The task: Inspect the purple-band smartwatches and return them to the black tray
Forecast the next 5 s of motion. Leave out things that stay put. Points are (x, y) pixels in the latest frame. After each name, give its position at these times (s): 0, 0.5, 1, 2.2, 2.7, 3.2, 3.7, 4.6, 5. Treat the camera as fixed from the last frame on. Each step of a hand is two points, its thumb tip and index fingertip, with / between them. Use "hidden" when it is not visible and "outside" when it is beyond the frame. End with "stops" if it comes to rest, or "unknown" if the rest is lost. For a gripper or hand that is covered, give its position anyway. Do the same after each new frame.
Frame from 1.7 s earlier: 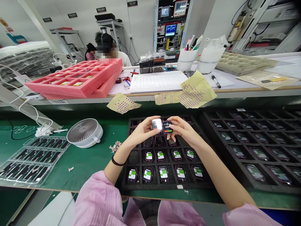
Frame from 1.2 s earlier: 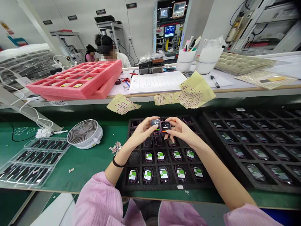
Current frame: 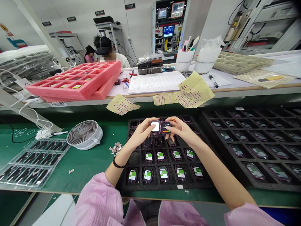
purple smartwatch: (166, 127) (166, 126) (167, 127) (167, 126) (168, 127) (167, 126) (168, 127) (169, 126) (172, 127)
right hand: (166, 127)/(166, 122) (166, 129)/(166, 122) (166, 126)/(167, 122) (166, 128)/(167, 122) (168, 123)/(168, 122) (167, 128)/(168, 121) (169, 122)/(169, 121) (167, 125)/(169, 120) (169, 122)/(171, 121)

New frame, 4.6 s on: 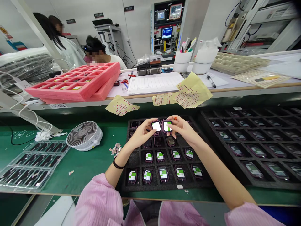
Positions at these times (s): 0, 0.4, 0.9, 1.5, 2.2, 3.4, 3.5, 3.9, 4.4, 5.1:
purple smartwatch: (156, 126) (155, 128) (154, 129) (152, 129) (153, 128) (151, 130) (152, 127) (160, 132) (159, 135) (160, 136)
purple smartwatch: (167, 126) (171, 127) (168, 127) (169, 127) (166, 126) (167, 127) (167, 127) (165, 130) (165, 134) (166, 135)
left hand: (158, 130)/(158, 120) (157, 128)/(158, 122) (158, 128)/(158, 125) (157, 126)/(156, 125) (158, 129)/(158, 121) (155, 122)/(157, 125) (158, 127)/(157, 122) (162, 137)/(165, 124) (166, 141)/(166, 127) (167, 142)/(169, 129)
right hand: (166, 125)/(168, 121) (168, 122)/(170, 122) (166, 126)/(168, 122) (165, 130)/(168, 123) (168, 128)/(167, 121) (167, 123)/(167, 121) (167, 122)/(167, 121) (163, 126)/(161, 125) (164, 136)/(158, 127) (162, 140)/(158, 129)

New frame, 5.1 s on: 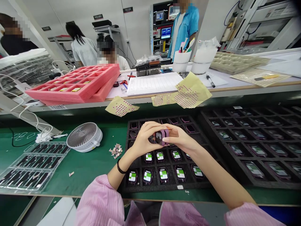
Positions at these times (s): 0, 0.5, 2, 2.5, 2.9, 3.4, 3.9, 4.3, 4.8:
orange stick tool: hidden (181, 117) (200, 132) (197, 134) (203, 133) (198, 136) (210, 135) (205, 134) (203, 134)
left hand: (167, 143)/(168, 130) (165, 141)/(163, 125) (165, 140)/(163, 125) (165, 139)/(162, 125) (167, 139)/(164, 126) stops
right hand: (162, 141)/(158, 130) (172, 116)/(166, 120) (195, 126)/(181, 137) (189, 128)/(176, 138) (194, 126)/(180, 139) (191, 129)/(177, 141) (202, 127)/(186, 140) (196, 127)/(182, 140) (193, 127)/(181, 140)

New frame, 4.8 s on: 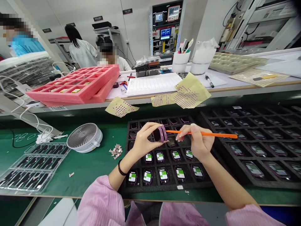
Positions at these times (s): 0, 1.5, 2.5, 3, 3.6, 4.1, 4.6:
purple smartwatch: (159, 134) (133, 143) (133, 146) (133, 146) hidden hidden hidden
purple smartwatch: (164, 133) (118, 136) stops
purple smartwatch: (148, 158) (148, 158) (148, 159) (147, 148) (144, 132) (148, 130) (148, 129)
purple smartwatch: (160, 157) (160, 157) (160, 157) (158, 154) (159, 129) stops
orange stick tool: (202, 134) (181, 137) (167, 152) (161, 150) (171, 126) stops
left hand: (167, 141)/(164, 127) (139, 146)/(136, 145) (147, 164)/(149, 156) (150, 154)/(148, 141) (148, 125)/(151, 124) (154, 129)/(153, 125) (151, 127)/(152, 123)
right hand: (192, 127)/(180, 140) (174, 145)/(178, 150) (163, 156)/(160, 154) (154, 153)/(153, 154) (161, 130)/(158, 123) (162, 128)/(159, 125) (162, 130)/(159, 125)

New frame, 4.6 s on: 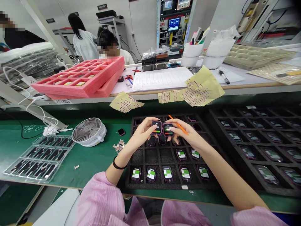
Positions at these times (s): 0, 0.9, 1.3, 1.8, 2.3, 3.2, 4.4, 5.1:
purple smartwatch: (168, 129) (172, 128) (170, 126) (171, 128) (176, 125) (172, 127) (174, 129) (175, 129)
orange stick tool: (178, 125) (182, 124) (181, 123) (181, 124) (187, 118) (182, 123) stops
left hand: (158, 124)/(159, 121) (163, 138)/(162, 119) (163, 130)/(161, 120) (161, 127)/(162, 121) (162, 123)/(161, 123) (163, 130)/(163, 121) (161, 127)/(162, 126) (166, 137)/(164, 125)
right hand: (170, 128)/(166, 123) (173, 137)/(169, 122) (171, 131)/(169, 121) (172, 128)/(169, 121) (178, 118)/(173, 119) (172, 126)/(170, 121) (173, 124)/(170, 124) (175, 122)/(171, 124)

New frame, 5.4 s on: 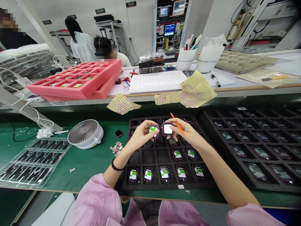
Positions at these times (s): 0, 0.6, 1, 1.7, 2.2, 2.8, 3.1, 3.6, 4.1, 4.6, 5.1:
purple smartwatch: (153, 131) (155, 130) (156, 129) (155, 130) (155, 130) (154, 128) (153, 129) (151, 129) (155, 129) (159, 138) (161, 140)
purple smartwatch: (168, 129) (171, 130) (168, 128) (169, 129) (173, 129) (170, 127) (167, 127) (168, 128) (168, 128) (165, 134) (168, 139)
orange stick tool: (177, 123) (179, 123) (177, 124) (177, 124) (179, 123) (177, 123) (176, 124) (176, 123) (179, 124) (170, 129) (172, 132)
left hand: (160, 131)/(157, 127) (159, 129)/(158, 124) (158, 129)/(158, 122) (159, 131)/(158, 124) (158, 128)/(158, 125) (156, 128)/(157, 121) (156, 125)/(156, 123) (155, 122)/(155, 124) (162, 138)/(160, 122) (160, 139)/(165, 131) (168, 145)/(169, 131)
right hand: (168, 126)/(165, 123) (170, 122)/(168, 124) (166, 133)/(165, 124) (166, 132)/(166, 124) (167, 127)/(169, 125) (169, 126)/(167, 122) (169, 127)/(165, 122) (166, 130)/(165, 123) (171, 122)/(166, 122) (162, 135)/(158, 127) (168, 142)/(159, 132)

